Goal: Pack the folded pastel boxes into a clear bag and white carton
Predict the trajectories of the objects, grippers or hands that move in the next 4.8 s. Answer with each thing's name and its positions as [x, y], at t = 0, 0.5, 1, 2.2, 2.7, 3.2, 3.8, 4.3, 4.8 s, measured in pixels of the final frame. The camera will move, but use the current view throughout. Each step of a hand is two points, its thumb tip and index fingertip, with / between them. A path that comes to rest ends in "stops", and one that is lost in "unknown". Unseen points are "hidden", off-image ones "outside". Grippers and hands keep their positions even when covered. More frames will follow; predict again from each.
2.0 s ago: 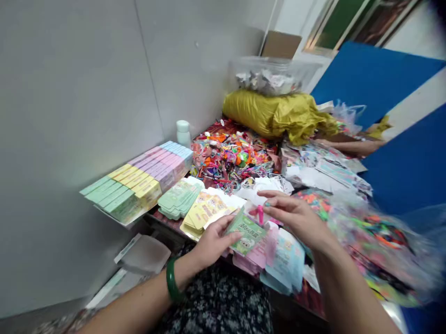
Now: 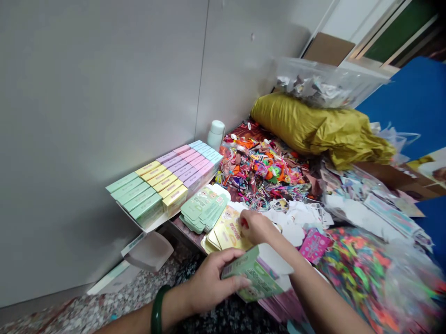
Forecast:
small green printed box: [259, 274] [244, 248] [252, 261] [248, 252] [269, 281] [301, 288] [323, 292] [320, 294] [312, 297]
small red trinket: [243, 223] [253, 231] hidden hidden hidden hidden hidden hidden hidden
small trinket in clear wrapper: hidden hidden hidden [278, 181] [307, 263] [338, 281] hidden hidden hidden
left hand: [250, 285]/[252, 263] [243, 254]/[244, 237] [246, 270]/[247, 253] [248, 258]/[246, 243] [265, 284]/[264, 262] [302, 298]/[294, 268] [313, 300]/[319, 282] [315, 295]/[314, 271] [327, 312]/[326, 296]
right hand: [247, 225]/[242, 224] [258, 232]/[256, 233] [262, 198]/[258, 199] [273, 180]/[277, 182] [302, 255]/[303, 255] [346, 285]/[331, 275] [355, 316]/[336, 300] unknown

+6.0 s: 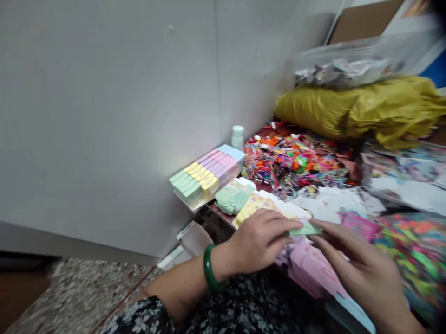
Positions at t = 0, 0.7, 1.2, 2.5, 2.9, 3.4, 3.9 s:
small green printed box: [301, 231] [183, 196] [189, 195] [202, 213] [200, 217] [193, 218] outside
white display carton of pastel boxes: [208, 175] [208, 175] [208, 175] [202, 181] [199, 184] [190, 169] [234, 236]
left hand: [293, 240]/[302, 227] [187, 207]/[187, 199] [189, 206]/[187, 195] [169, 187]/[183, 192] [171, 193]/[180, 194] [156, 196]/[165, 184] unknown
right hand: [311, 241]/[306, 225] [198, 197]/[188, 193] [202, 201]/[198, 193] [202, 208]/[209, 198] [196, 213]/[213, 199] [190, 217]/[211, 188] outside/[287, 273]

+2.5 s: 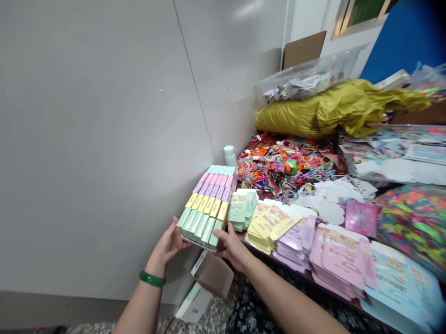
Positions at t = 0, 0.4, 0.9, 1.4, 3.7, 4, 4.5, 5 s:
small green printed box: [215, 235] [214, 239] [208, 241] outside outside outside outside hidden
white display carton of pastel boxes: [208, 204] [206, 208] [195, 195] [253, 252] [324, 273] [320, 271] stops
left hand: [179, 217]/[193, 219] [182, 223]/[191, 222] [170, 229]/[175, 215] unknown
right hand: [214, 230]/[219, 218] [210, 237]/[222, 219] [206, 241]/[219, 209] outside/[313, 277] unknown

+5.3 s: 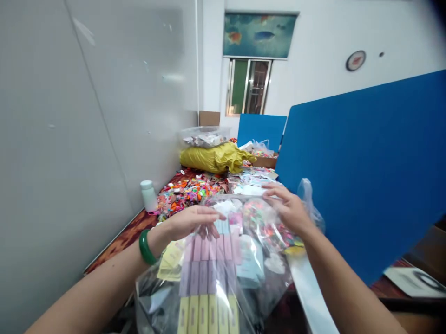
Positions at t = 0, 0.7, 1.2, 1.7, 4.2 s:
clear plastic bag: [220, 260] [180, 246] [178, 245] [176, 248] [189, 202]
left hand: [220, 217]/[225, 214] [207, 180]/[210, 188] [201, 167]/[213, 175] [191, 166]/[210, 165] [207, 178]/[201, 186]
right hand: [262, 198]/[261, 202] [202, 201]/[197, 193] [197, 209]/[196, 213] [196, 203]/[190, 185] [228, 175]/[238, 192]

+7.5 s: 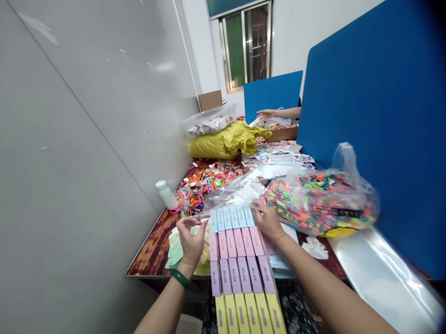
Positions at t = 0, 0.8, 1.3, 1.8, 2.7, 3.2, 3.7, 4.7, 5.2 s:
small green printed box: hidden hidden hidden outside outside [277, 131] [336, 307] outside [256, 228]
white display carton of pastel boxes: [242, 276] [242, 276] [242, 276] [242, 276] [246, 274] [209, 197] outside outside [233, 279]
clear plastic bag: [230, 198] [232, 213] [236, 237] [240, 250] [242, 257] [223, 247] outside [237, 298] [235, 257]
left hand: [204, 220]/[194, 215] [200, 251]/[207, 240] [207, 289]/[214, 286] [209, 318]/[217, 313] [217, 268]/[221, 268] unknown
right hand: [256, 209]/[249, 205] [265, 239]/[258, 235] [274, 275]/[266, 274] [283, 304]/[276, 296] [265, 263]/[265, 270] [287, 201]/[316, 238] [351, 306]/outside unknown

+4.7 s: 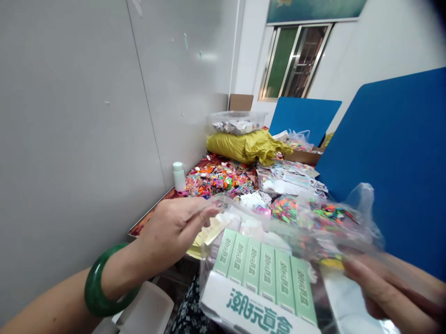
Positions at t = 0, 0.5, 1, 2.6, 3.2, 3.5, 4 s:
small green printed box: [302, 289] [276, 225] hidden hidden hidden hidden hidden
white display carton of pastel boxes: [261, 288] [247, 257] [238, 256] stops
clear plastic bag: [265, 264] [250, 243] [226, 224] [242, 246] [242, 249] [243, 248] [245, 259]
left hand: [212, 207]/[211, 224] [226, 182]/[225, 194] [220, 183]/[220, 197] [217, 184]/[221, 187] [205, 209]/[207, 210] [202, 210]/[205, 212] [192, 238]/[194, 239]

